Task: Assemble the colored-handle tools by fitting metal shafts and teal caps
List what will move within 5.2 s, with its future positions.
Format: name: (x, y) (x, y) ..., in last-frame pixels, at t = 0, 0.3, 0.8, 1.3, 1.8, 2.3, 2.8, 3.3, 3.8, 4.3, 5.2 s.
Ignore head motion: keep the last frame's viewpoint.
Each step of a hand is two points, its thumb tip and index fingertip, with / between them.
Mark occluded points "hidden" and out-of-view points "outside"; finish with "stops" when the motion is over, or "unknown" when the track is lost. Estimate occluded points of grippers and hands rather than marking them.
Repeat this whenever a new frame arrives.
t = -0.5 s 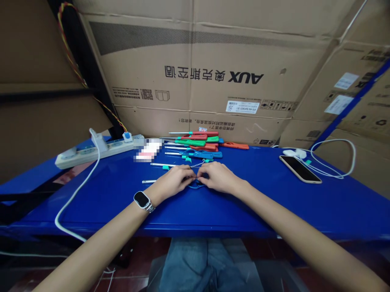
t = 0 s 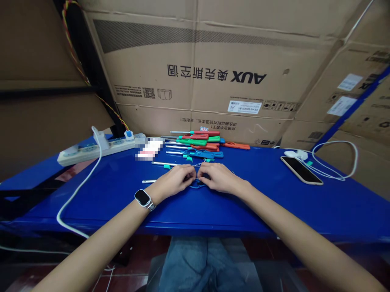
left hand: (194, 178)/(195, 181) (191, 177)/(194, 180) (187, 179)/(190, 182) (182, 184)/(189, 179) (183, 181)/(187, 185) (183, 182)/(187, 183) (184, 182)/(187, 179) (191, 151)/(192, 153) (183, 152)/(183, 157) (180, 157)/(180, 159) (200, 155)/(193, 154)
right hand: (201, 178)/(200, 180) (202, 177)/(199, 178) (203, 178)/(198, 181) (204, 178)/(200, 180) (205, 178)/(202, 179) (205, 179)/(201, 180) (210, 162)/(206, 163) (200, 157)/(200, 153) (206, 156)/(205, 155) (191, 162)/(195, 164) (195, 166)/(194, 159)

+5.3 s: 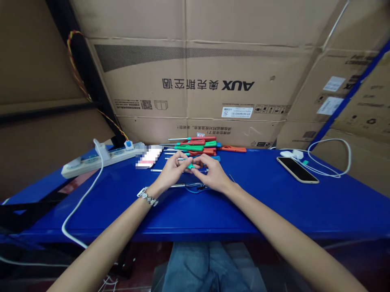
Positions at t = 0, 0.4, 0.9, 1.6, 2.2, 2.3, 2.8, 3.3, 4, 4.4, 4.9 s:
teal plastic trigger piece: (191, 166) (194, 167) (194, 182) (197, 186) (197, 186) (197, 185) (199, 186) (197, 185) (197, 184) (197, 184) (200, 183)
left hand: (195, 158)/(188, 161) (192, 165)/(195, 164) (191, 180)/(194, 181) (193, 183)/(196, 186) (195, 188)/(195, 184) (195, 188)/(194, 187) (194, 185)/(194, 188) (194, 183)/(194, 188) (193, 183)/(195, 187) (194, 183)/(195, 186) (199, 185)/(199, 185)
right hand: (193, 170)/(192, 166) (197, 168)/(195, 169) (205, 184)/(203, 185) (205, 184)/(203, 186) (199, 188)/(197, 184) (199, 187)/(196, 183) (201, 187)/(197, 186) (201, 185)/(198, 185) (202, 184)/(200, 185) (202, 184)/(201, 186) (203, 186)/(197, 178)

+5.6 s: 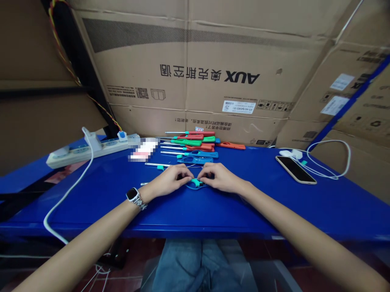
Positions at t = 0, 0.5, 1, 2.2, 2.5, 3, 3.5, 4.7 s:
blue lighter body with metal shaft: (192, 185) (191, 186) (191, 186) (190, 186) (191, 186) (191, 185) (199, 185) (184, 181)
blue handle cover shell: (199, 160) (199, 160) (199, 160) (199, 160) (199, 160) (199, 160) (199, 160) (204, 166)
left hand: (193, 178)/(195, 181) (191, 178)/(194, 181) (191, 179)/(193, 179) (186, 187)/(193, 185) (188, 188)/(193, 186) (186, 185)/(192, 185) (190, 189)/(200, 182) (178, 170)/(184, 164)
right hand: (201, 179)/(197, 181) (201, 179)/(196, 181) (200, 179)/(195, 181) (201, 179)/(198, 181) (201, 179)/(198, 182) (204, 175)/(200, 179) (208, 178)/(207, 182) (204, 170)/(202, 158)

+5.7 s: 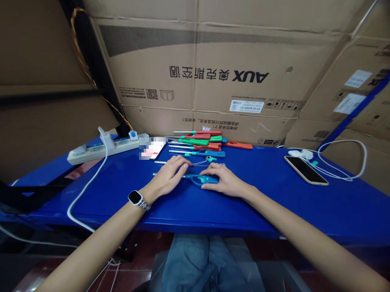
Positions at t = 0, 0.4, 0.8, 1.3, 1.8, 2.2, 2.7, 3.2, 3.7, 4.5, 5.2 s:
blue lighter body with metal shaft: (191, 178) (193, 178) (194, 178) (196, 179) (197, 178) (199, 179) (195, 179) (195, 180) (196, 179) (193, 180) (192, 179)
blue handle cover shell: (205, 179) (205, 179) (207, 179) (208, 180) (209, 179) (209, 179) (205, 179) (204, 180) (206, 179) (206, 181) (204, 166)
left hand: (188, 164)/(193, 167) (196, 186)/(197, 174) (204, 186)/(202, 176) (204, 186)/(203, 176) (204, 186)/(202, 177) (199, 184)/(202, 177) (195, 184)/(197, 177) (195, 183)/(194, 180) (195, 182)/(195, 178) (192, 187)/(196, 175) (190, 180)/(193, 176)
right hand: (201, 188)/(199, 176) (202, 187)/(201, 177) (206, 185)/(204, 177) (209, 183)/(205, 178) (208, 185)/(210, 178) (210, 184)/(213, 183) (210, 185)/(210, 181) (209, 185)/(210, 182) (209, 185)/(208, 181) (208, 185)/(208, 179) (201, 168)/(200, 164)

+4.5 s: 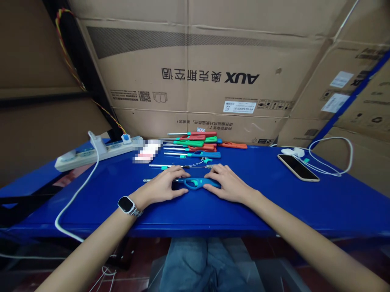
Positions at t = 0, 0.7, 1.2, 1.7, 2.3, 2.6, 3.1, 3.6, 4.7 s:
blue lighter body with metal shaft: (188, 182) (188, 182) (192, 184) (190, 184) (191, 184) (191, 184) (192, 184) (193, 184) (199, 183)
blue handle cover shell: (202, 182) (198, 168) (206, 170) (215, 170) stops
left hand: (188, 190)/(192, 177) (186, 183)/(189, 178) (184, 184)/(192, 182) (183, 184)/(192, 181) (188, 184)/(192, 184) (186, 186)/(190, 186) (185, 186)/(190, 185) (183, 185)/(191, 184) (205, 181)/(203, 180)
right hand: (204, 187)/(204, 180) (196, 170)/(196, 165) (202, 174)/(200, 168) (197, 186)/(193, 182) (196, 185)/(196, 182) (196, 186)/(199, 184) (202, 181)/(199, 184) (211, 181)/(209, 181) (211, 180)/(208, 179)

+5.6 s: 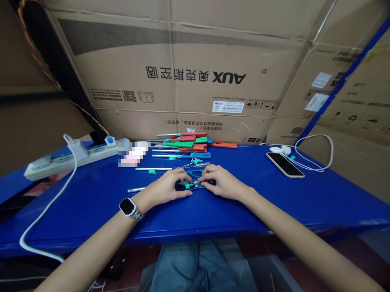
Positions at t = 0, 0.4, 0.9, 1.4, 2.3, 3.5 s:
left hand: (193, 193)/(194, 184) (185, 182)/(188, 184) (185, 181)/(187, 183) (185, 182)/(185, 184) (174, 190)/(184, 187) (174, 192)/(181, 189)
right hand: (202, 184)/(197, 183) (202, 184)/(198, 184) (203, 184)/(199, 184) (191, 182)/(189, 184) (193, 182)/(190, 184) (202, 179)/(194, 174)

